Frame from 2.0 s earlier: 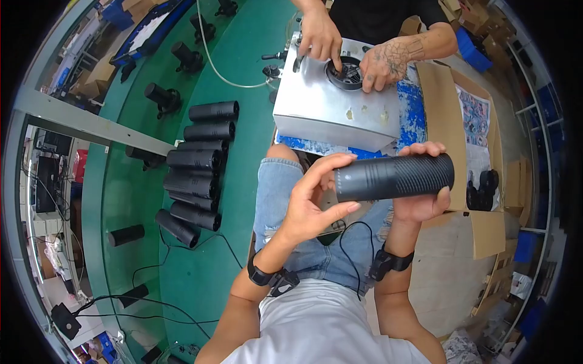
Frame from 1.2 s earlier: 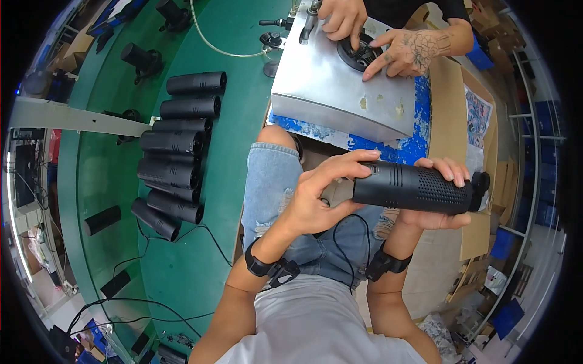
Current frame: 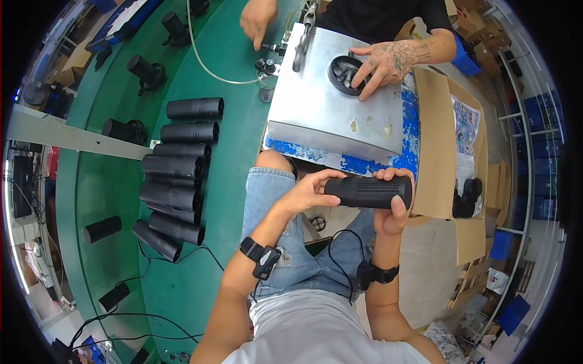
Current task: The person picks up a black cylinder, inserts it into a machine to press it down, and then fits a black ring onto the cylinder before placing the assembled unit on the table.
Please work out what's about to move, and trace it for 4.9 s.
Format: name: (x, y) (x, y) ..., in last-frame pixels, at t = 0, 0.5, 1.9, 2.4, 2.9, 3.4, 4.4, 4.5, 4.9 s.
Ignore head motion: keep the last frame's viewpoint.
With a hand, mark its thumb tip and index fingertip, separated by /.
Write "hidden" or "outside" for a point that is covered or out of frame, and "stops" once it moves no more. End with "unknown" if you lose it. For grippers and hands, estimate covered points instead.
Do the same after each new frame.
black perforated cylinder: (367, 192) (369, 191) (365, 63) (362, 65) (369, 64) (377, 74) (123, 148) (124, 139) (124, 139)
black perforated cylinder: (102, 228) (102, 228) (102, 228) (102, 228) (102, 228) (102, 228) (102, 228) (102, 228) (101, 190)
black ring mount: (349, 75) (349, 75) (349, 75) (349, 75) (349, 75) (337, 109) (141, 151) (138, 142) (138, 142)
left hand: (339, 205)/(347, 178) (338, 206)/(345, 174) (327, 179)/(334, 167) (265, 76)/(269, 69) (277, 41)/(266, 50) (326, 157)/(283, 87) (127, 150)/(114, 162) (115, 146)/(105, 156) (108, 167)/(103, 165)
right hand: (396, 201)/(398, 173) (406, 206)/(407, 175) (356, 51)/(366, 43) (353, 54)/(371, 47) (356, 53)/(372, 49) (410, 62)/(370, 21) (336, 199)/(334, 193) stops

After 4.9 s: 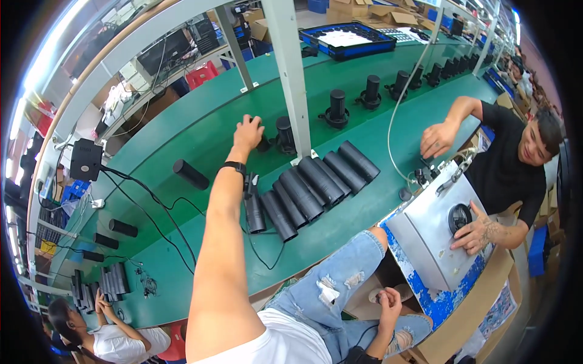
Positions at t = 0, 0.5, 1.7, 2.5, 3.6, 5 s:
black perforated cylinder: (259, 137) (316, 249) (485, 218) (475, 215) (406, 265) (274, 129)
black perforated cylinder: (191, 174) (191, 174) (191, 174) (191, 174) (191, 174) (235, 155)
black ring mount: (460, 219) (460, 219) (460, 219) (460, 219) (390, 263) (281, 140)
left hand: (263, 129)/(260, 123) (324, 221)/(324, 220) (383, 252)/(390, 248) (418, 189)/(419, 191) (391, 282)/(409, 240) (227, 152)/(217, 142)
right hand: (384, 295)/(387, 290) (371, 276)/(368, 263) (491, 210)/(501, 207) (470, 210)/(477, 208) (388, 298)/(410, 233) (385, 292)/(391, 284)

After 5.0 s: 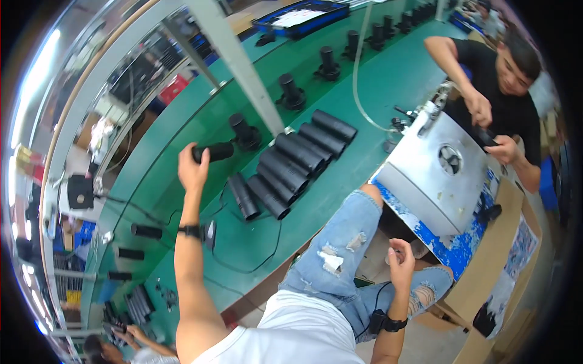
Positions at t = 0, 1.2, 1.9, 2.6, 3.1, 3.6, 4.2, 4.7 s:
black perforated cylinder: (214, 152) (389, 245) (387, 245) (451, 232) (479, 155) (462, 149) (467, 154) (524, 104)
black ring mount: (487, 138) (487, 138) (487, 138) (487, 138) (487, 138) (487, 138) (487, 138) (484, 104)
left hand: (205, 151)/(194, 144) (378, 273)/(388, 233) (375, 270)/(386, 233) (416, 231)/(425, 199) (392, 209)/(398, 200) (393, 200)/(398, 200) (410, 112)/(401, 113) (418, 122)/(418, 76)
right hand: (393, 250)/(397, 241) (414, 236)/(399, 230) (408, 236)/(403, 229) (477, 256)/(480, 221) (485, 155)/(496, 142) (455, 137)/(470, 141) (459, 143)/(474, 148) (521, 88)/(520, 84)

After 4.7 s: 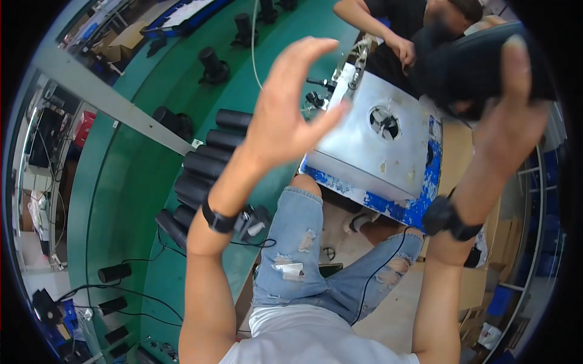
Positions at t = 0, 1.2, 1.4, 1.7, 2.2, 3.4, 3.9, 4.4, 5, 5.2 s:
black perforated cylinder: (492, 64) (332, 178) (325, 182) (269, 213) (130, 197) (137, 172) stops
black perforated cylinder: (115, 272) (115, 272) (115, 272) (115, 272) (115, 272) (232, 246) (393, 188) (409, 107) (401, 108) (401, 111)
black ring mount: (442, 71) (312, 241) (319, 236) (276, 230) (143, 203) (150, 175) stops
left hand: (341, 105)/(332, 43) (341, 231)/(344, 191) (278, 229)/(310, 161) (285, 244)/(261, 198) (143, 194)/(129, 202) (207, 233)/(224, 188) (358, 212)/(359, 186) (335, 196)/(341, 190) stops
right hand: (504, 54)/(489, 40) (332, 271)/(338, 132) (312, 252)/(341, 135) (272, 253)/(264, 203) (329, 225)/(324, 213) (270, 220)/(259, 212) (414, 193)/(394, 161) (405, 100)/(412, 90) (389, 104)/(403, 101) (391, 107)/(397, 101)

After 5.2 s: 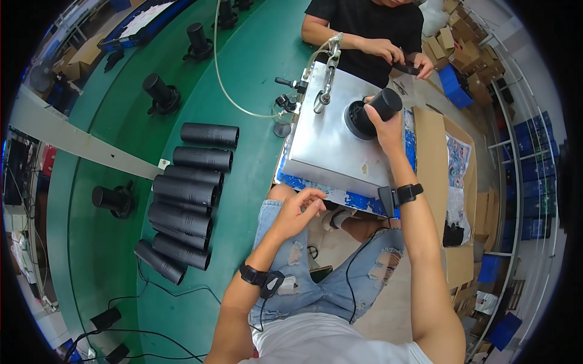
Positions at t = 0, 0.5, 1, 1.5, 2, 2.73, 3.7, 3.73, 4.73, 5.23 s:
black perforated cylinder: (378, 109) (381, 109) (379, 110) (465, 122) (429, 185) (417, 202) (435, 213) (434, 215) (431, 223) (428, 227)
black ring mount: (363, 120) (363, 120) (363, 120) (426, 159) (382, 254) (379, 264) (391, 260) (389, 260) (388, 255) (392, 266)
left hand: (319, 203)/(325, 196) (292, 81)/(291, 76) (294, 79)/(282, 84) (373, 191)/(341, 100) (332, 222)/(359, 177) (340, 216)/(370, 193) (384, 262)/(351, 199) (381, 258)/(348, 199) (379, 258)/(359, 229) (361, 261)/(357, 226)
right hand: (368, 106)/(373, 100) (368, 104)/(375, 100) (367, 106)/(374, 100) (489, 123)/(461, 73) (496, 253)/(496, 162) (469, 288)/(443, 144) (464, 299)/(452, 184) (464, 301)/(451, 186) (468, 276)/(455, 177) (460, 283)/(443, 188)

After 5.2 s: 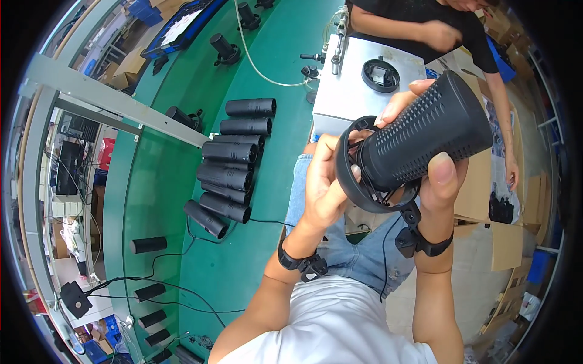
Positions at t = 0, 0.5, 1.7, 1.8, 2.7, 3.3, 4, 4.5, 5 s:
black perforated cylinder: (421, 134) (423, 135) (407, 137) (409, 132) (305, 172) (165, 166) (169, 158) stops
black perforated cylinder: (148, 245) (148, 245) (148, 245) (148, 245) (148, 245) (148, 245) (105, 263) (371, 131) (425, 86)
black ring mount: (377, 166) (377, 165) (375, 177) (376, 172) (306, 184) (181, 169) (181, 163) stops
left hand: (357, 174)/(352, 144) (356, 165)/(362, 136) (344, 158)/(370, 155) (347, 165)/(365, 147) (308, 201)/(277, 167) (173, 157)/(159, 168) (142, 202)/(134, 198) (328, 130)/(321, 99) (352, 158)/(359, 152)
right hand: (446, 161)/(412, 81) (428, 164)/(419, 83) (409, 168)/(400, 84) (404, 152)/(401, 84) (301, 200)/(308, 140) (336, 208)/(334, 187) (345, 212)/(341, 196) (397, 121)/(359, 107) (428, 79)/(432, 55)

